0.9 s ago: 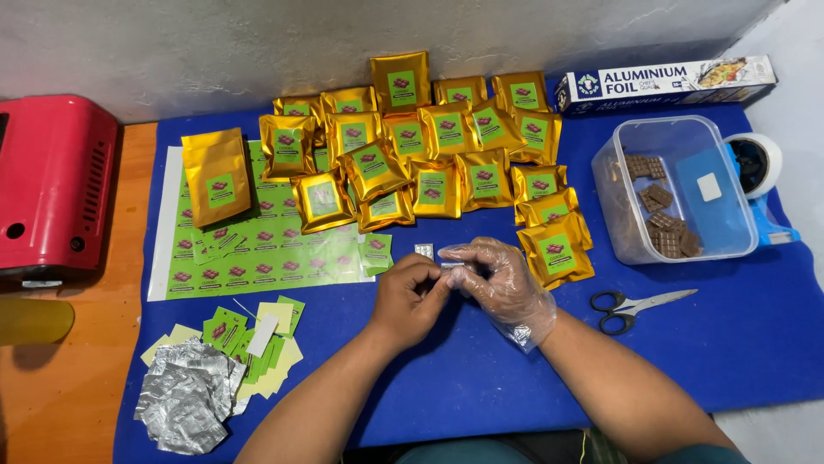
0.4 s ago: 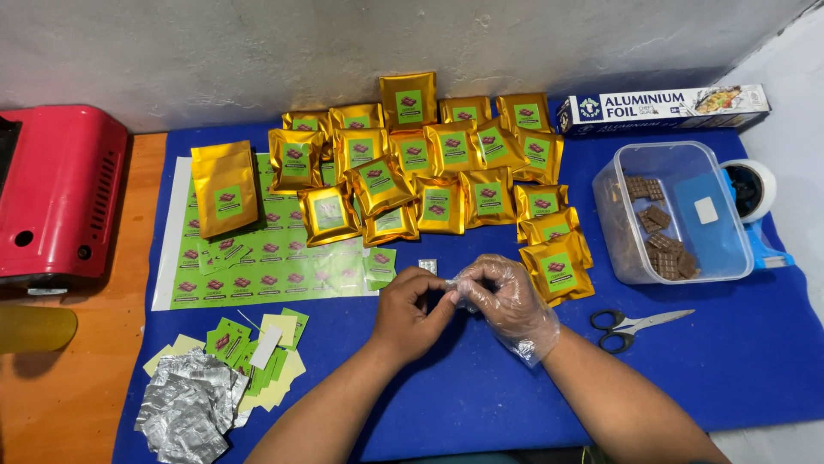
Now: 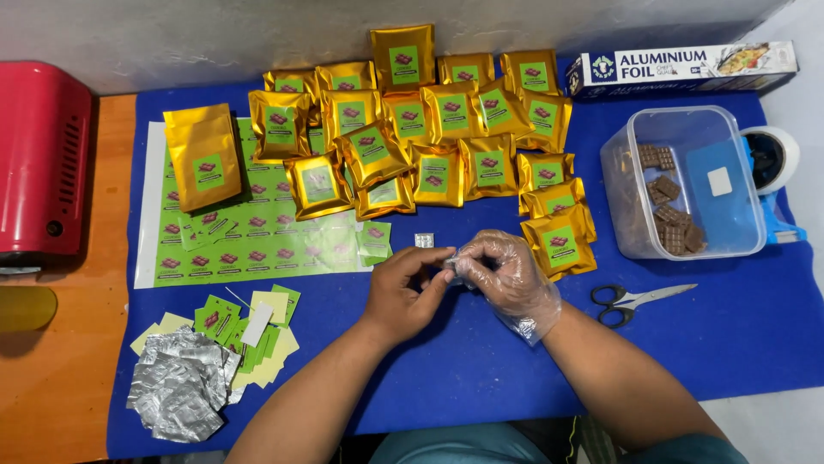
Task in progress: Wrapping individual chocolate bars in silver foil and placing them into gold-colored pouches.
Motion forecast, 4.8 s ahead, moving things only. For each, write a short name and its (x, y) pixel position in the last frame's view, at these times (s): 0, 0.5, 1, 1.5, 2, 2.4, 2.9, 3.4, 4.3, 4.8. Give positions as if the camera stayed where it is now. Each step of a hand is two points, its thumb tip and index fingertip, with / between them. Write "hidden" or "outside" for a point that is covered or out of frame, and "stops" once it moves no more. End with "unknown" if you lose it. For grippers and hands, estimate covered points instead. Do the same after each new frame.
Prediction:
left hand: (449, 272)/(451, 252) (436, 260)/(438, 249) (437, 256)/(438, 248) (435, 257)/(436, 255) (438, 262)/(442, 268) (452, 276)/(448, 273) (451, 276)/(448, 285) (453, 280)/(449, 285) stops
right hand: (450, 259)/(455, 265) (444, 269)/(456, 264) (444, 269)/(458, 267) (448, 267)/(459, 270) (457, 258)/(468, 269) (455, 256)/(467, 268) (461, 248)/(470, 272) (453, 249)/(464, 274) (452, 250)/(465, 275) (461, 246)/(466, 274)

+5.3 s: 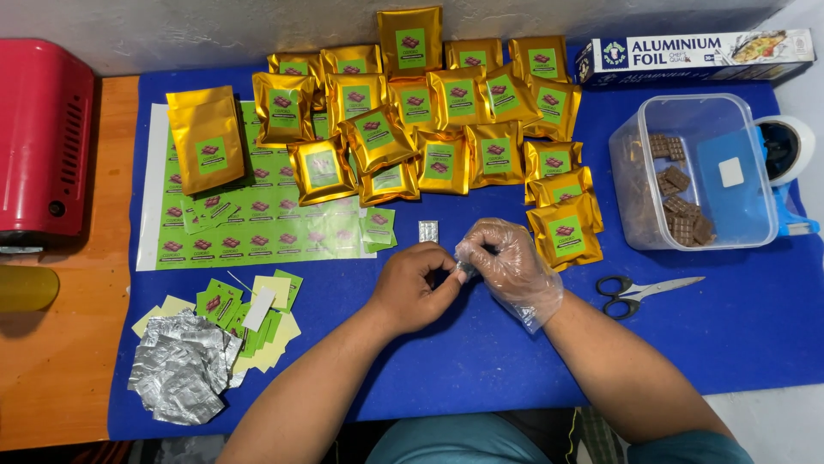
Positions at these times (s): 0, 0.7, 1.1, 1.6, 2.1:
right hand: (454, 240)/(467, 261) (471, 226)/(470, 259) (461, 233)/(471, 261) stops

